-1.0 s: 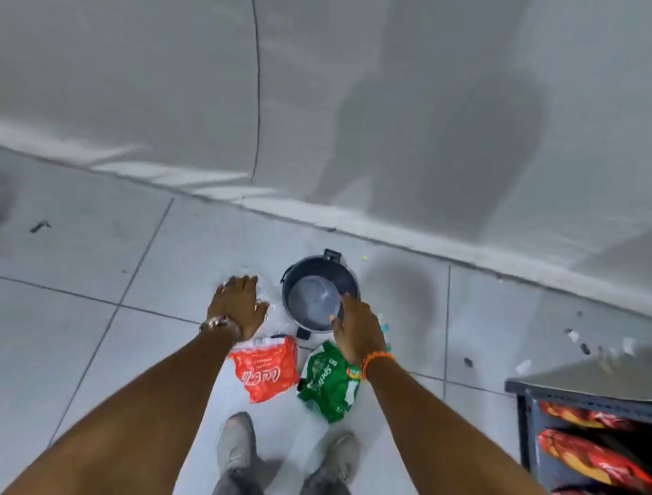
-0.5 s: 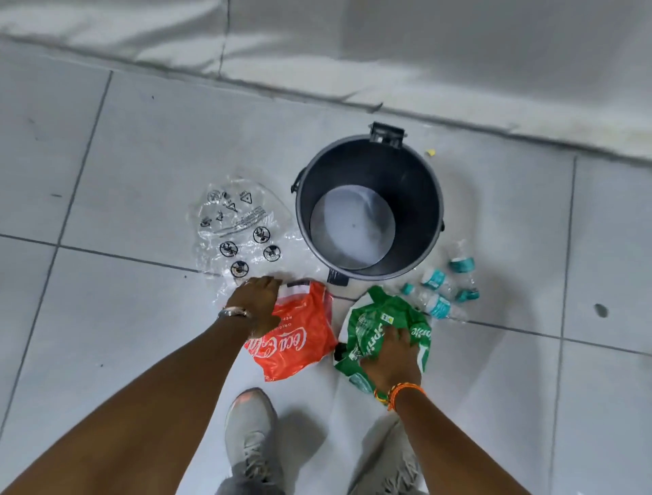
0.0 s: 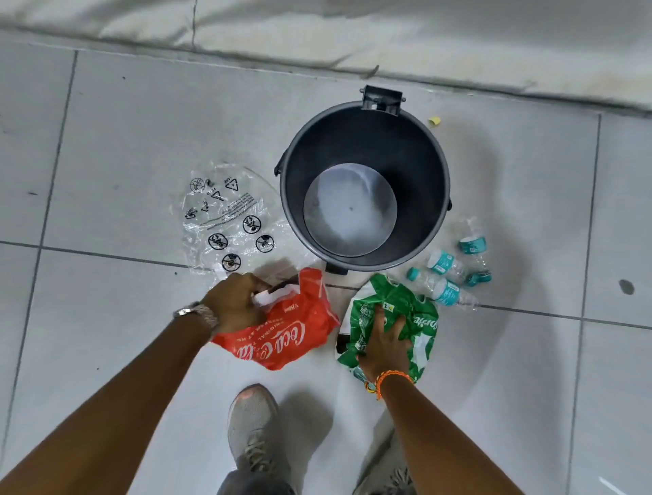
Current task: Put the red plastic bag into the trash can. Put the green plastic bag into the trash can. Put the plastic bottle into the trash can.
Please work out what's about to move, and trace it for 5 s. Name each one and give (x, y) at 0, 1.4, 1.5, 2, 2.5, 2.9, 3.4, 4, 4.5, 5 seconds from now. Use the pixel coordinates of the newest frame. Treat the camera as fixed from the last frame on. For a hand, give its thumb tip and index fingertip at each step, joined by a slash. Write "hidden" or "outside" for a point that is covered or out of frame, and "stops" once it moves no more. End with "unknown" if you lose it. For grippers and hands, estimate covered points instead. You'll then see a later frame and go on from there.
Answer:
red Coca-Cola plastic bag: (283, 325) (322, 233) stops
green Sprite plastic bag: (388, 327) (467, 330) (517, 262) (365, 184) (363, 205) stops
small clear bottle with teal label: (441, 290) (441, 290) (441, 290) (441, 290) (441, 290) (425, 275) (372, 162) (356, 181) stops
small clear bottle with teal label: (453, 267) (453, 267) (453, 267) (453, 267) (453, 267) (453, 267) hidden hidden (566, 132) (319, 161)
left hand: (274, 313)/(284, 307) (288, 186)/(269, 170) (288, 182)/(273, 171) (286, 182)/(272, 159) (286, 183)/(277, 166) (286, 184)/(278, 168) (284, 180)/(277, 167) (284, 182)/(278, 166) stops
right hand: (360, 354)/(381, 307) (493, 345)/(524, 306) (518, 298)/(575, 240) (339, 227)/(352, 207) (450, 281)/(464, 270) (414, 295)/(438, 279) (370, 179)/(402, 149) (421, 257)/(437, 236) (540, 149)/(619, 127) (474, 247)/(502, 226)

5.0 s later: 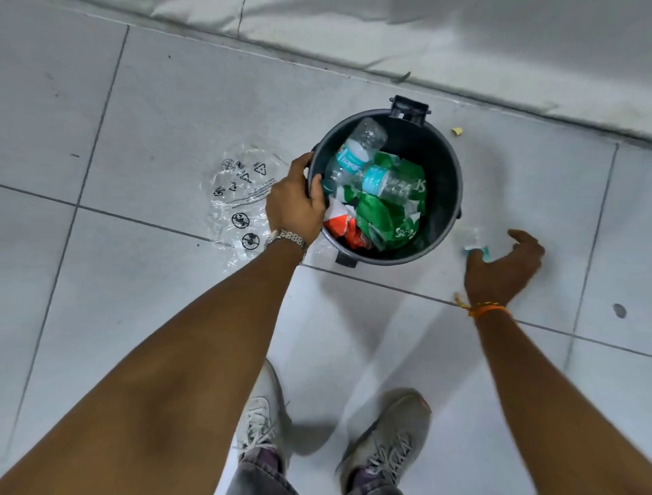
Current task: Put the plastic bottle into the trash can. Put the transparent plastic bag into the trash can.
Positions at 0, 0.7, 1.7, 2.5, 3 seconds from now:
small clear bottle with teal label: (475, 245) (542, 191) (398, 216) hidden hidden
transparent printed plastic bag: (244, 202) (244, 202) (245, 206) (351, 105) (377, 165)
left hand: (315, 171)/(310, 154) (313, 175)/(308, 153) (203, 303)/(203, 294) (253, 209)/(250, 197) (271, 244)/(271, 231)
right hand: (478, 252)/(506, 237) (501, 212)/(513, 196) (231, 235)/(241, 158) (370, 133)/(413, 97) (356, 215)/(367, 160)

